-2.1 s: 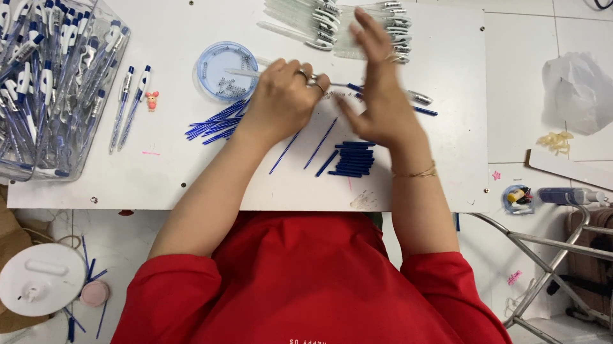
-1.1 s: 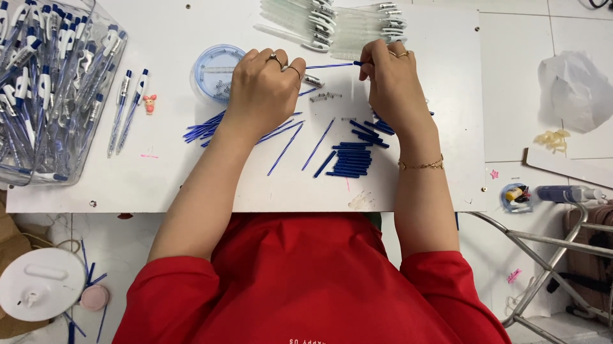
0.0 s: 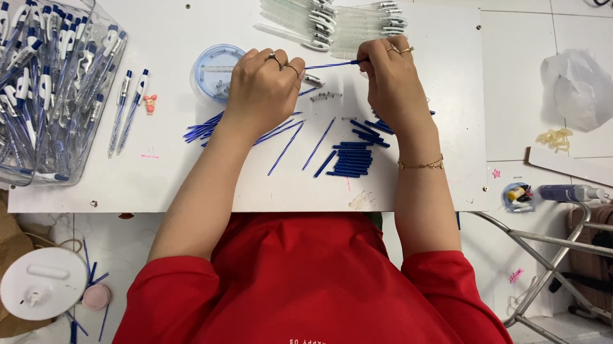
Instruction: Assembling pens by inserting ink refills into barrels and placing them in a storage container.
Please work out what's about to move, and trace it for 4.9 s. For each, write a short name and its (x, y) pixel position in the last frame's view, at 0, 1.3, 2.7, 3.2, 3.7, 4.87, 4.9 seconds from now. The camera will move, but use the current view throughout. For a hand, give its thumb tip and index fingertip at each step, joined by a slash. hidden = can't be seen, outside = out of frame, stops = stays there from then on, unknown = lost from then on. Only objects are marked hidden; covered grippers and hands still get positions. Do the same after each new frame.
clear pen barrel: (262, 75) (290, 90) hidden hidden hidden hidden hidden
clear pen barrel: hidden (286, 70) (286, 70) (300, 60) (276, 88) (281, 85) (281, 85)
left hand: (295, 66)/(297, 67) (312, 93)/(323, 79) (254, 76)/(261, 53) (285, 69)/(301, 49) (282, 115)/(284, 98) (295, 89)/(297, 84) (295, 89)/(297, 84)
right hand: (365, 60)/(360, 58) (315, 110)/(321, 56) (331, 98)/(330, 88) (341, 91)/(341, 89) (346, 84)/(340, 87) (331, 88)/(328, 87) (331, 88)/(328, 87)

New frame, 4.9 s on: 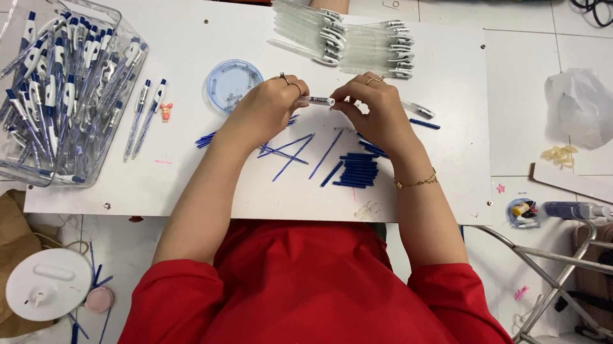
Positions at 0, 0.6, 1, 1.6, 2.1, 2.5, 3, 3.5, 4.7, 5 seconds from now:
clear pen barrel: (289, 97) (272, 68) (300, 86) (303, 88) (296, 86) (287, 91) (272, 94) (266, 91) stops
thin blue ink refill: hidden hidden (398, 60) (392, 63) (388, 59) (364, 78) (346, 88) (328, 90) (334, 98) (334, 100)
short dark blue pen tube: hidden hidden hidden hidden hidden hidden hidden (368, 136) (377, 101) (377, 102)
left hand: (302, 101)/(304, 96) (303, 75)/(289, 27) (311, 88)/(314, 81) (315, 89)/(316, 84) (316, 83)/(311, 81) (331, 93)/(312, 89) (321, 87)/(297, 93) (309, 87)/(289, 90) (308, 92)/(287, 97) (309, 92)/(289, 100)
right hand: (336, 101)/(333, 100) (346, 87)/(344, 81) (374, 70)/(377, 69) (360, 76)/(368, 76) (360, 73)/(361, 68) (334, 92)/(333, 84) (341, 99)/(338, 68) (372, 143)/(371, 134) (378, 108)/(375, 100) (375, 109)/(374, 98)

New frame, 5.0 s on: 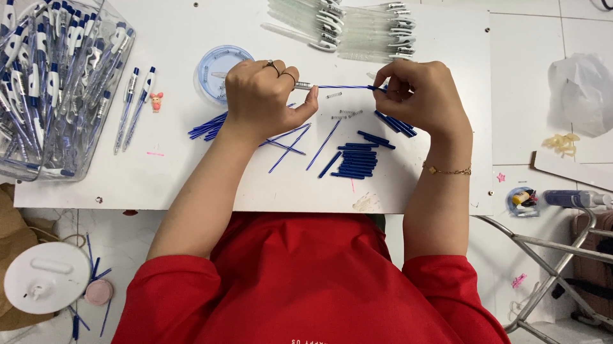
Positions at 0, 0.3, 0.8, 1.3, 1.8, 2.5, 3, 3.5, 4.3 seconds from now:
clear pen barrel: (263, 80) (264, 80) (268, 82) (279, 88) (296, 102) hidden hidden hidden hidden
short dark blue pen tube: (381, 89) (379, 89) (367, 86) (349, 90) hidden hidden hidden hidden hidden
thin blue ink refill: hidden hidden hidden hidden hidden hidden hidden (277, 111) (293, 101)
left hand: (309, 79)/(288, 87) (309, 78)/(286, 86) (315, 81)/(295, 80) (327, 87)/(309, 83) (328, 92)/(323, 86) (52, 13)/(17, 17) (260, 74)/(259, 71) (285, 109)/(280, 105) (292, 101)/(296, 99)
right hand: (379, 96)/(378, 85) (380, 95)/(376, 85) (361, 87)/(359, 83) (335, 92)/(341, 91) (387, 85)/(346, 44) (402, 46)/(393, 20) (347, 108)/(341, 95) (340, 92)/(344, 91) (342, 92)/(341, 91)

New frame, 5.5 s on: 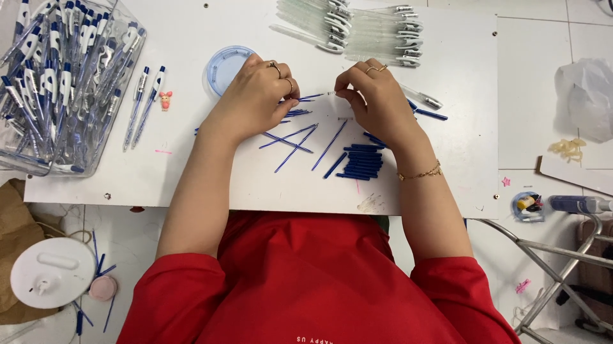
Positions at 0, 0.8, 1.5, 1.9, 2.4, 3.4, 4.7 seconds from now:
thin blue ink refill: (289, 101) (297, 91) (306, 81) (299, 70) (294, 67) (388, 9) (359, 15)
short dark blue pen tube: hidden hidden (393, 103) (360, 86) (340, 94) (391, 50) (385, 53)
clear pen barrel: (307, 39) (307, 39) (307, 39) (307, 39) (307, 39) hidden (295, 40)
small metal spring: (330, 93) (317, 73) (288, 60) (273, 49) (262, 44) hidden outside
left hand: (290, 101)/(295, 98) (305, 87)/(304, 85) (308, 81)/(303, 73) (303, 69)/(295, 61) (296, 63)/(286, 55) (332, 3)/outside (303, 49)/(306, 38)
right hand: (343, 90)/(340, 90) (391, 81)/(399, 77) (388, 109)/(391, 103) (351, 92)/(350, 84) (329, 101)/(326, 91) (381, 48)/(383, 39) (377, 52)/(374, 46)

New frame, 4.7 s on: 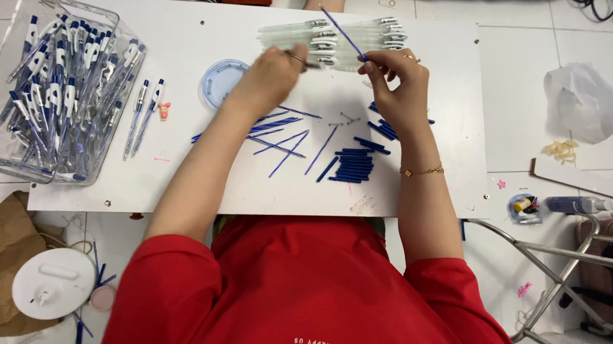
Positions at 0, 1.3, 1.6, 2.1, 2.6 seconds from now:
short dark blue pen tube: (370, 66) (362, 91) hidden hidden hidden
clear pen barrel: (285, 56) (298, 82) (310, 97) (231, 45) (81, 36)
left hand: (294, 65)/(297, 54) (312, 78)/(321, 80) (338, 99)/(341, 102) (251, 41)/(253, 36) (123, 34)/(112, 13)
right hand: (362, 65)/(359, 60) (342, 87)/(338, 85) (358, 77)/(333, 62) (409, 77)/(384, 37) (366, 77)/(363, 62)

